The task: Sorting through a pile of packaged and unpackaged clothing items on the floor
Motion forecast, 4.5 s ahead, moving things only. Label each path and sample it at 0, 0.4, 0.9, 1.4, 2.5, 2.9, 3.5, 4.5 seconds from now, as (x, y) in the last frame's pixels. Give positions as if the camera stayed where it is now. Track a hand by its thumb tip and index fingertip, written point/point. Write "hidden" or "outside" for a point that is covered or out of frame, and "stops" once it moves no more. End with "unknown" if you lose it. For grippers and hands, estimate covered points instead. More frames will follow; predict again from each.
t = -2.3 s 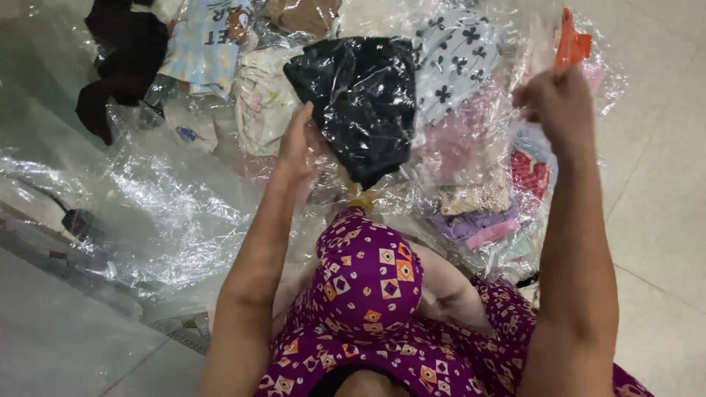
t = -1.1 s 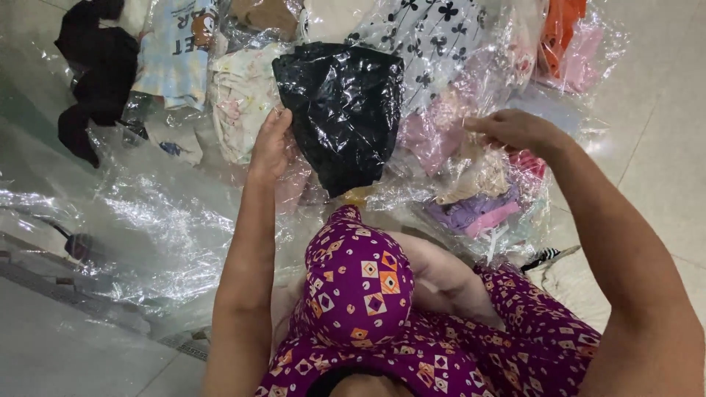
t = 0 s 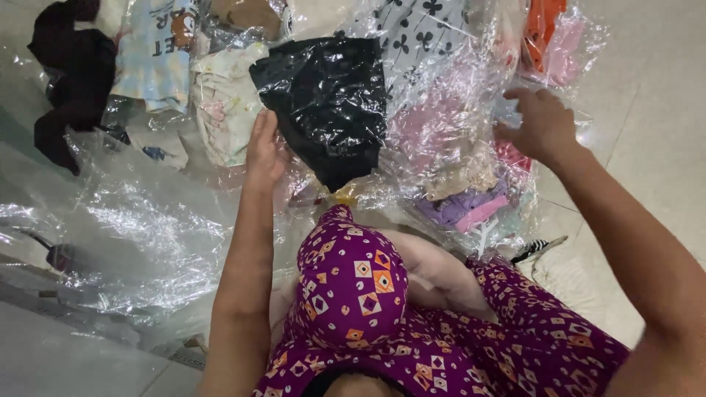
black folded garment: (327, 105) (328, 108) (335, 109) (375, 114) (543, 277) (541, 282) stops
white garment with black clover print: (421, 39) (421, 39) (421, 39) (421, 39) (421, 39) (421, 39) (421, 39) (365, 41)
clear plastic bag: (392, 116) (389, 119) (389, 121) (416, 138) (412, 130) (323, 142) (227, 196) (152, 219)
clear plastic bag: (427, 50) (427, 50) (427, 50) (427, 50) (427, 50) (427, 50) (427, 50) (372, 54)
left hand: (268, 113)/(273, 115) (272, 109)/(275, 114) (295, 115)/(295, 114) (321, 126)/(333, 106) (321, 133)/(311, 99) (270, 178)/(265, 164) (285, 237)/(276, 245) (275, 179)/(275, 174)
right hand: (499, 133)/(507, 101) (481, 91)/(469, 99) (453, 87)/(421, 100) (411, 138)/(423, 111) (553, 314)/(550, 310) (570, 272)/(574, 279) (291, 187)/(296, 178) (369, 100)/(408, 56)

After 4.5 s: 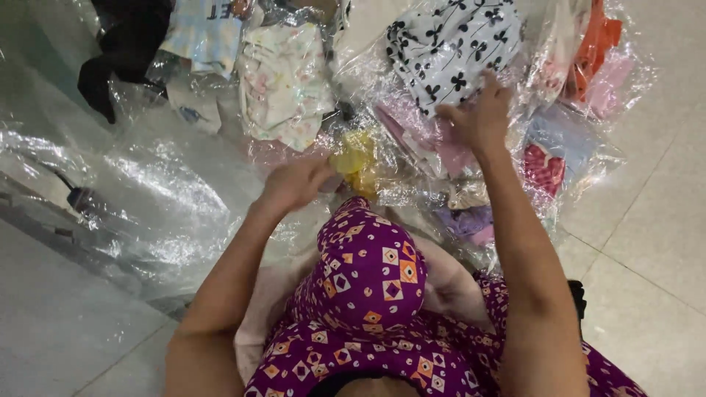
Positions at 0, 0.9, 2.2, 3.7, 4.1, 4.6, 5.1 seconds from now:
white garment with black clover print: (455, 50) (410, 78) (387, 123) (590, 263) (557, 323) stops
clear plastic bag: (455, 64) (422, 85) (427, 133) (486, 200) (480, 170) (416, 151) (235, 184)
left hand: (329, 169)/(325, 164) (353, 108)/(339, 102) (334, 118)/(335, 118) (426, 132)/(430, 110) (381, 132)/(395, 123) (334, 173)/(341, 149) (305, 233)/(306, 231)
right hand: (435, 108)/(483, 71) (457, 111)/(464, 104) (502, 121)/(517, 124) (613, 268)/(609, 252) (516, 345)/(516, 351) (425, 217)/(425, 218) (293, 186)/(290, 181)

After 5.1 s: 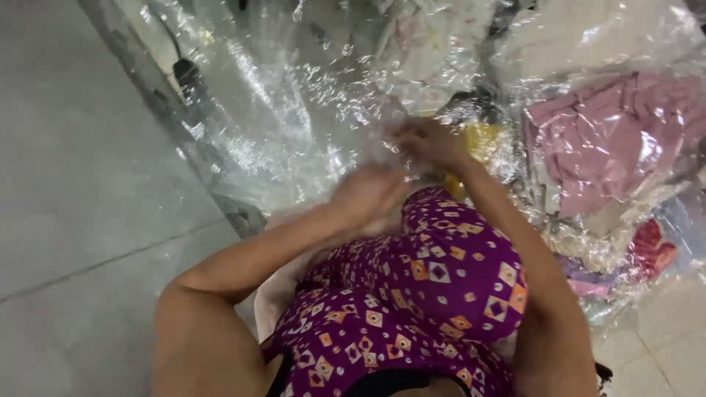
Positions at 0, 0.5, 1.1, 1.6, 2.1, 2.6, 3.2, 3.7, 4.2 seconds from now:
white garment with pink bear print: outside outside outside outside (496, 127) (533, 97) (538, 98) (561, 111) (589, 124)
clear plastic bag: (347, 116) (249, 103) hidden hidden hidden hidden hidden hidden hidden
clear plastic bag: outside outside outside outside (572, 145) (620, 125) (658, 133) (664, 155) (686, 192)
left hand: (406, 192)/(401, 190) (316, 180)/(314, 183) (617, 200)/(623, 134) (581, 162)/(591, 145) (479, 75)/(475, 76) (484, 49)/outside (471, 97)/(465, 79) (501, 72)/(502, 74) (541, 57)/(556, 69)
right hand: (401, 139)/(396, 133) (584, 87)/(586, 69) outside outside (597, 196)/(594, 187) (648, 123)/(687, 116) outside (655, 197)/(658, 130) (606, 136)/(584, 116)

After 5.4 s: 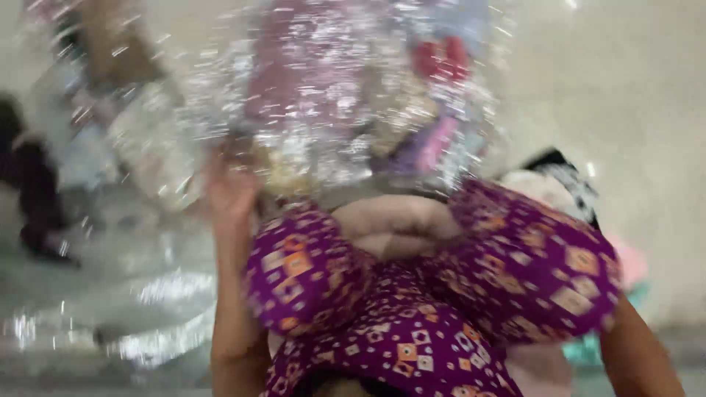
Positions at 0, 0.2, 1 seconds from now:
clear plastic bag: (320, 105) (314, 115) (151, 249)
left hand: (208, 156)/(218, 141) (228, 180)/(230, 170) (203, 249)/(185, 231)

